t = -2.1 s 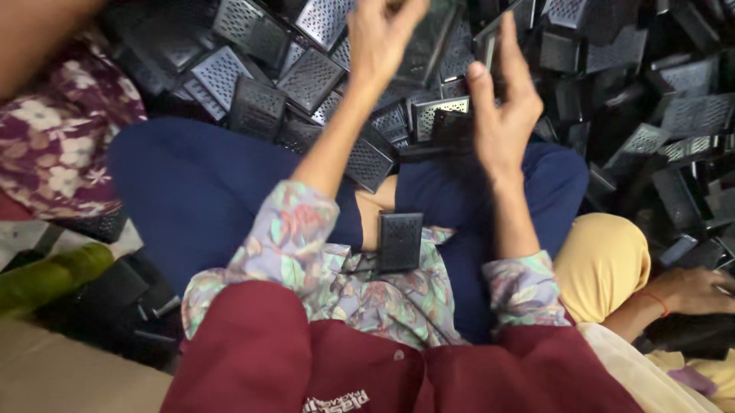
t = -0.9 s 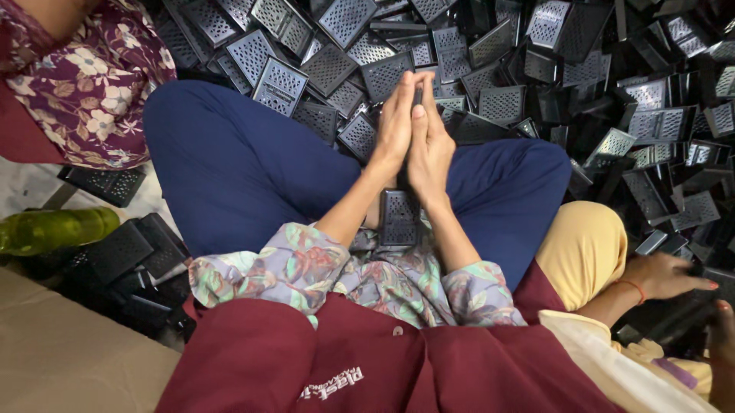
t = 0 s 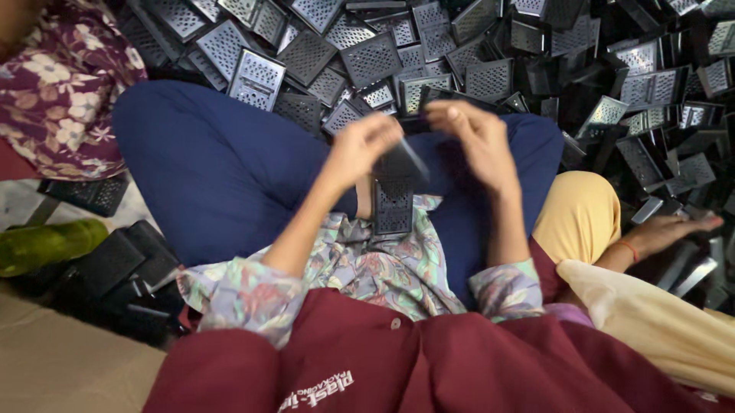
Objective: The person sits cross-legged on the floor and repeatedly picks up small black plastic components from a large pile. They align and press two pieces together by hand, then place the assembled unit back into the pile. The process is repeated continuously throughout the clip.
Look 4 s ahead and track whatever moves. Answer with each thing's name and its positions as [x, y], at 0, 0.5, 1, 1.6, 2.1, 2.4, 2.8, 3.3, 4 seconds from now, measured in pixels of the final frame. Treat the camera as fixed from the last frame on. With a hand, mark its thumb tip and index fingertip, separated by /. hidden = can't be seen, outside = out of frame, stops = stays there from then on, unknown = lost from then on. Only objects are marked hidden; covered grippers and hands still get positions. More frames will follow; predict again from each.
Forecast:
black plastic case tray: [402, 161] [396, 192] [390, 226] stops
black perforated plastic lid: [404, 161] [397, 192] [390, 226] stops
black plastic case tray: hidden [465, 72] [421, 67] [361, 90] [368, 130] [368, 125] [368, 119] [362, 116] [355, 112]
black perforated plastic lid: hidden hidden hidden hidden [442, 64] [406, 101] [383, 94] [367, 114] [356, 111]
left hand: [397, 138]/[394, 134] [437, 158]/[456, 134] [360, 208]/[403, 153] [351, 60]/[332, 39] [344, 77]/[370, 88] [346, 75]/[374, 90] [341, 71]/[376, 83] [329, 67]/[369, 73] [316, 79]/[345, 87]
right hand: [452, 100]/[437, 97] [467, 67]/[490, 38] [416, 93]/[419, 78] [391, 130]/[392, 120] [454, 73]/[462, 26] [425, 76]/[430, 53] [384, 99]/[393, 94] [367, 118]/[371, 102] [359, 114]/[353, 97]

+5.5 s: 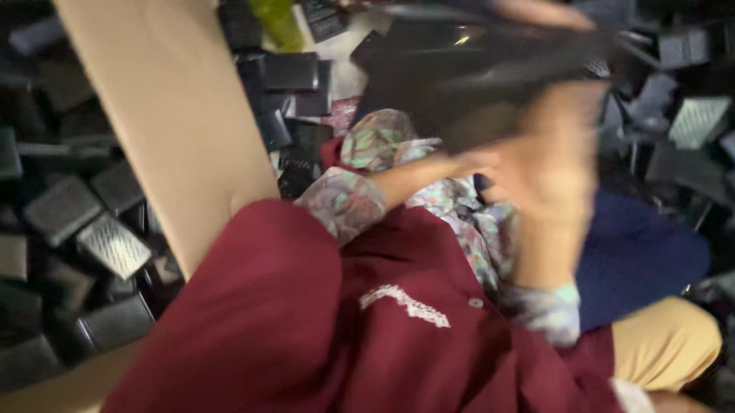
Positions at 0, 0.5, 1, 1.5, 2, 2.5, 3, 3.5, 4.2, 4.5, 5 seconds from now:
black perforated plastic lid: hidden hidden hidden hidden [627, 130] [634, 165] [636, 158] [598, 124] [595, 122] [579, 131] hidden
black plastic case tray: hidden hidden hidden hidden hidden hidden outside outside outside [730, 138] [680, 134]
left hand: [536, 154]/[537, 167] [529, 127]/[537, 132] [542, 142]/[543, 151] [538, 158]/[536, 166] [548, 101]/[550, 104] [566, 119]/[587, 120] [590, 105]/[644, 48] [613, 78]/[624, 87] [590, 68]/[609, 79] [586, 89]/[600, 101] [549, 87]/[561, 97]
right hand: [590, 112]/[560, 57] [561, 89]/[564, 74] unknown

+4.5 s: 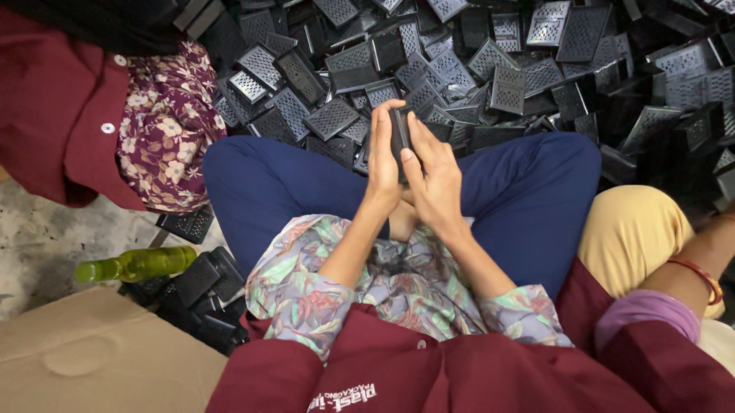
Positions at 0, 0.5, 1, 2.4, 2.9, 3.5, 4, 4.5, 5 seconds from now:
black plastic case tray: [399, 140] [392, 143] [418, 236] [390, 220] stops
black plastic case: hidden hidden hidden [432, 104] [36, 384] hidden hidden hidden hidden
black perforated plastic lid: hidden hidden hidden hidden hidden [397, 129] [378, 143] [357, 150] [351, 155]
left hand: [378, 113]/[400, 107] [365, 125]/[383, 120] [441, 207]/[437, 196] [318, 125]/[349, 121] [317, 124]/[347, 124] [321, 125]/[349, 122] [327, 130]/[357, 123] [324, 129]/[350, 124] [309, 140]/[338, 137]
right hand: [406, 153]/[415, 116] [415, 159]/[422, 131] [411, 120]/[415, 119] [451, 77]/[414, 67] [196, 298]/[156, 251] [379, 137]/[383, 124] [373, 159]/[380, 123] [362, 165]/[358, 133] [348, 184]/[350, 138]

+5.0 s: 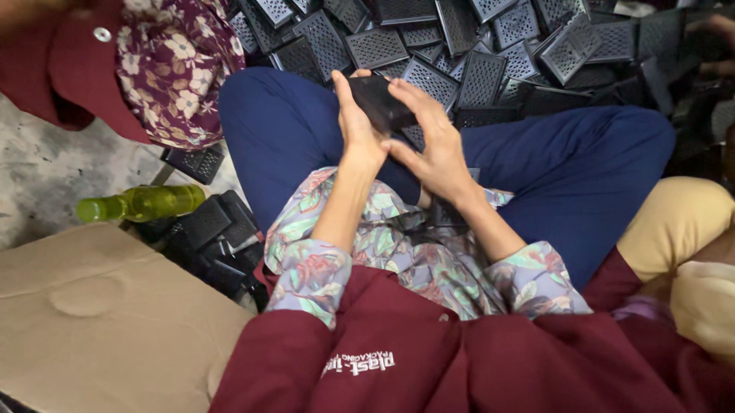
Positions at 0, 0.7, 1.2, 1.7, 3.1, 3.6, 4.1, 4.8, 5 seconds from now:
black plastic case tray: [452, 206] [457, 210] [274, 225] hidden hidden hidden hidden hidden hidden
black plastic case tray: [381, 103] [478, 200] [269, 161] hidden hidden hidden hidden hidden hidden
black plastic case tray: hidden hidden hidden hidden hidden [400, 90] [387, 102] stops
black perforated plastic lid: hidden hidden hidden hidden hidden hidden [456, 107] [437, 81] [413, 107]
left hand: [337, 79]/[369, 80] [461, 176]/[465, 161] [418, 101]/[434, 97] [431, 105]/[443, 104] [417, 96]/[424, 89] [369, 72]/[393, 55] [351, 74]/[388, 69] [362, 68]/[400, 67] [361, 68]/[400, 67]
right hand: [381, 138]/[391, 85] [478, 179]/[485, 158] [335, 207]/[314, 149] [390, 98]/[388, 63] outside [477, 23]/outside [462, 59]/[456, 65] [438, 73]/[443, 49] [408, 117]/[410, 88]

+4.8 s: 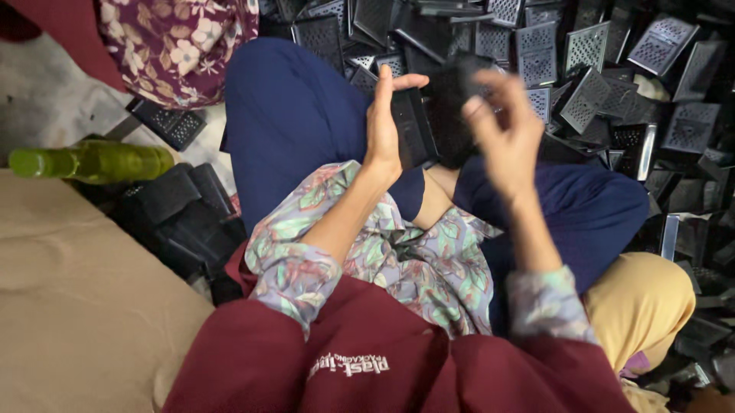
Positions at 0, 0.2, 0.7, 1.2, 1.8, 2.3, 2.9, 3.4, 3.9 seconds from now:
black plastic case tray: [411, 128] [412, 131] [399, 120] [457, 134] [467, 224] stops
black perforated plastic lid: [456, 109] [426, 129] [402, 117] [452, 130] hidden hidden hidden hidden hidden
black plastic case tray: hidden hidden hidden hidden [417, 128] [419, 135] [421, 143] [414, 135] [406, 134]
black perforated plastic lid: hidden hidden hidden hidden hidden [500, 122] [467, 118] [426, 136] [411, 135]
left hand: [381, 72]/[420, 82] [381, 72]/[419, 82] [376, 76]/[406, 91] [422, 107]/[435, 114] [425, 125]/[412, 96] [413, 96]/[425, 94] [407, 97]/[434, 108] [393, 86]/[423, 98] [381, 93]/[412, 104]
right hand: [460, 102]/[471, 79] [420, 139]/[428, 110] [399, 145]/[412, 102] [459, 147]/[472, 131] [440, 155]/[453, 132] [495, 116]/[501, 110] [460, 152]/[467, 162] [414, 169]/[424, 149] [404, 165]/[423, 120]

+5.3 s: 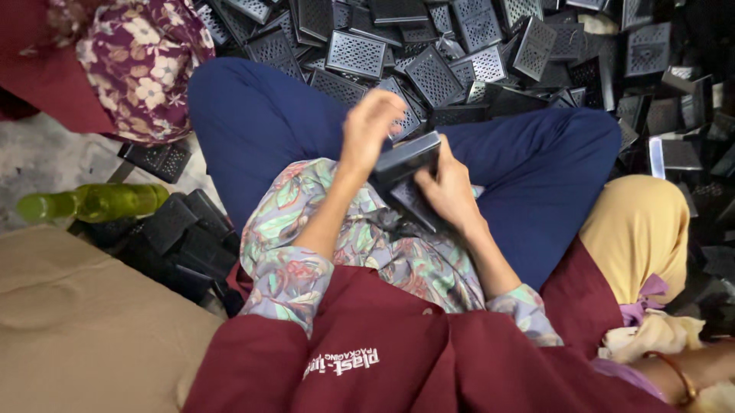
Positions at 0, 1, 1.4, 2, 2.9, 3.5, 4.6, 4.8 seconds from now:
black plastic case tray: [418, 203] [451, 145] [305, 141] hidden hidden hidden hidden hidden
black plastic case tray: [407, 159] [445, 123] [312, 72] hidden hidden hidden hidden hidden
left hand: [398, 106]/[403, 108] [425, 75]/[412, 54] [376, 44]/[414, 43] [368, 85]/[395, 87] [415, 126]/[419, 107] [360, 67]/[391, 64] [352, 60]/[366, 53] [339, 55]/[365, 47]
right hand: [427, 176]/[435, 148] [480, 105]/[463, 91] [369, 61]/[331, 46] [465, 43]/[481, 17] [455, 28]/[471, 7] [447, 50]/[456, 20] [392, 76]/[390, 58] [390, 73]/[383, 67]

